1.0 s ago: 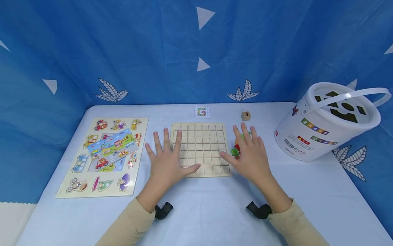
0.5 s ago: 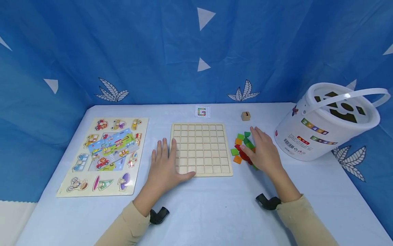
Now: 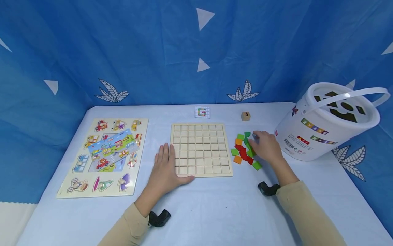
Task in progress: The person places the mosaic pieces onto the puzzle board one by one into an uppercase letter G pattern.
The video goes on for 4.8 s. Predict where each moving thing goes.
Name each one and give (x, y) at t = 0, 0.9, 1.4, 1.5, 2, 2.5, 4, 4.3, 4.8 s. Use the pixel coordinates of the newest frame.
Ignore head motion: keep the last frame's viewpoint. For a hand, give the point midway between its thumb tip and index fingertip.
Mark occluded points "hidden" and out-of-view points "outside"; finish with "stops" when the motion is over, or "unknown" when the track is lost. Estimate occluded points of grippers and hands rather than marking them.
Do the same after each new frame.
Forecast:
dark green quarter-circle tile: (247, 135) (246, 133) (245, 133) (245, 133) (242, 129) (217, 129) (206, 132) stops
right hand: (252, 138) (247, 134) (246, 133) (246, 133) (242, 129) (217, 129) (227, 135) (238, 141) (237, 142)

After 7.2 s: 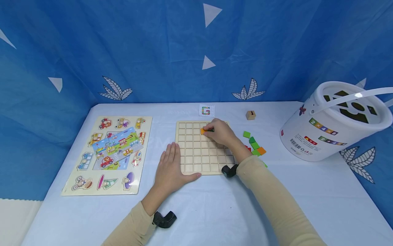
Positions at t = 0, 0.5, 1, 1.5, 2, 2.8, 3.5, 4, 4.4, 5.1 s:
light green square tile: (247, 135) (247, 134) (247, 134) (234, 130) (203, 130) (196, 131) stops
dark green quarter-circle tile: (252, 140) (252, 140) (252, 140) (252, 140) (252, 140) (252, 140) (252, 140) (252, 140) (251, 141) (231, 132)
right hand: (203, 132) (227, 127) (248, 135) (235, 131) (203, 131) (195, 131) (236, 131) (251, 140) (252, 141) (231, 130)

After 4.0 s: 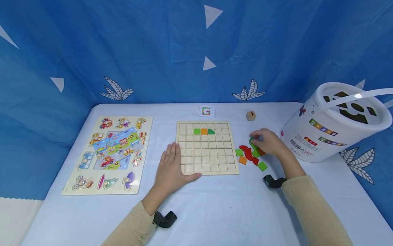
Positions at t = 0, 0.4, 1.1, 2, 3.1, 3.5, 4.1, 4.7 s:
dark green quarter-circle tile: (252, 141) (251, 141) (231, 133) (190, 131) stops
right hand: (251, 140) (252, 142) (232, 131) (188, 131) (203, 129) (236, 139) (254, 150) (252, 144)

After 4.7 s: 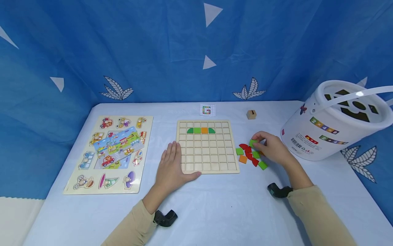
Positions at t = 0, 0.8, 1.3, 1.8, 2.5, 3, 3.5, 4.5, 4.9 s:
light green square tile: (252, 143) (201, 135) (190, 136) stops
orange square tile: (264, 152) (264, 152) (264, 152) (264, 152) hidden hidden (265, 151) (211, 141) (193, 143)
right hand: (252, 143) (200, 135) (189, 136) (189, 137) (223, 138) (258, 151) (265, 155) (209, 142) (192, 144)

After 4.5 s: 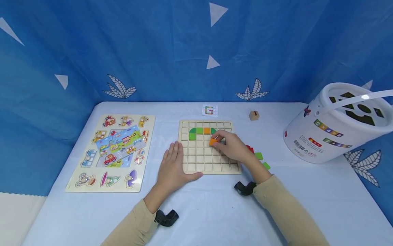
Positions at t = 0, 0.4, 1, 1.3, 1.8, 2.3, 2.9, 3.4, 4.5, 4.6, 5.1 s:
orange square tile: (213, 141) (195, 144) stops
light green square tile: (242, 152) (242, 152) (242, 152) (242, 152) (242, 152) (242, 151) (239, 147) (209, 148) (192, 151) stops
right hand: (212, 142) (194, 144) (191, 144) (195, 146) (230, 148) (240, 153) (238, 149) (208, 150) (191, 154) (193, 155) (230, 146)

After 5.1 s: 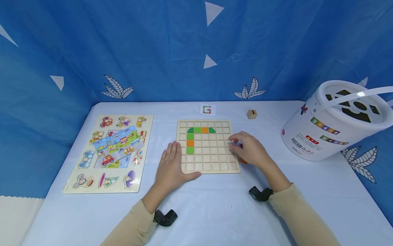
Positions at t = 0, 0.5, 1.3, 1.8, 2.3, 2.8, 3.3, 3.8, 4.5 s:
red quarter-circle tile: (243, 145) (243, 145) (242, 144) (242, 143) (243, 143) (232, 141) (207, 150) (191, 157) (190, 158)
right hand: (229, 145) (244, 147) (243, 143) (241, 146) (242, 144) (228, 143) (204, 152) (187, 159) (186, 160)

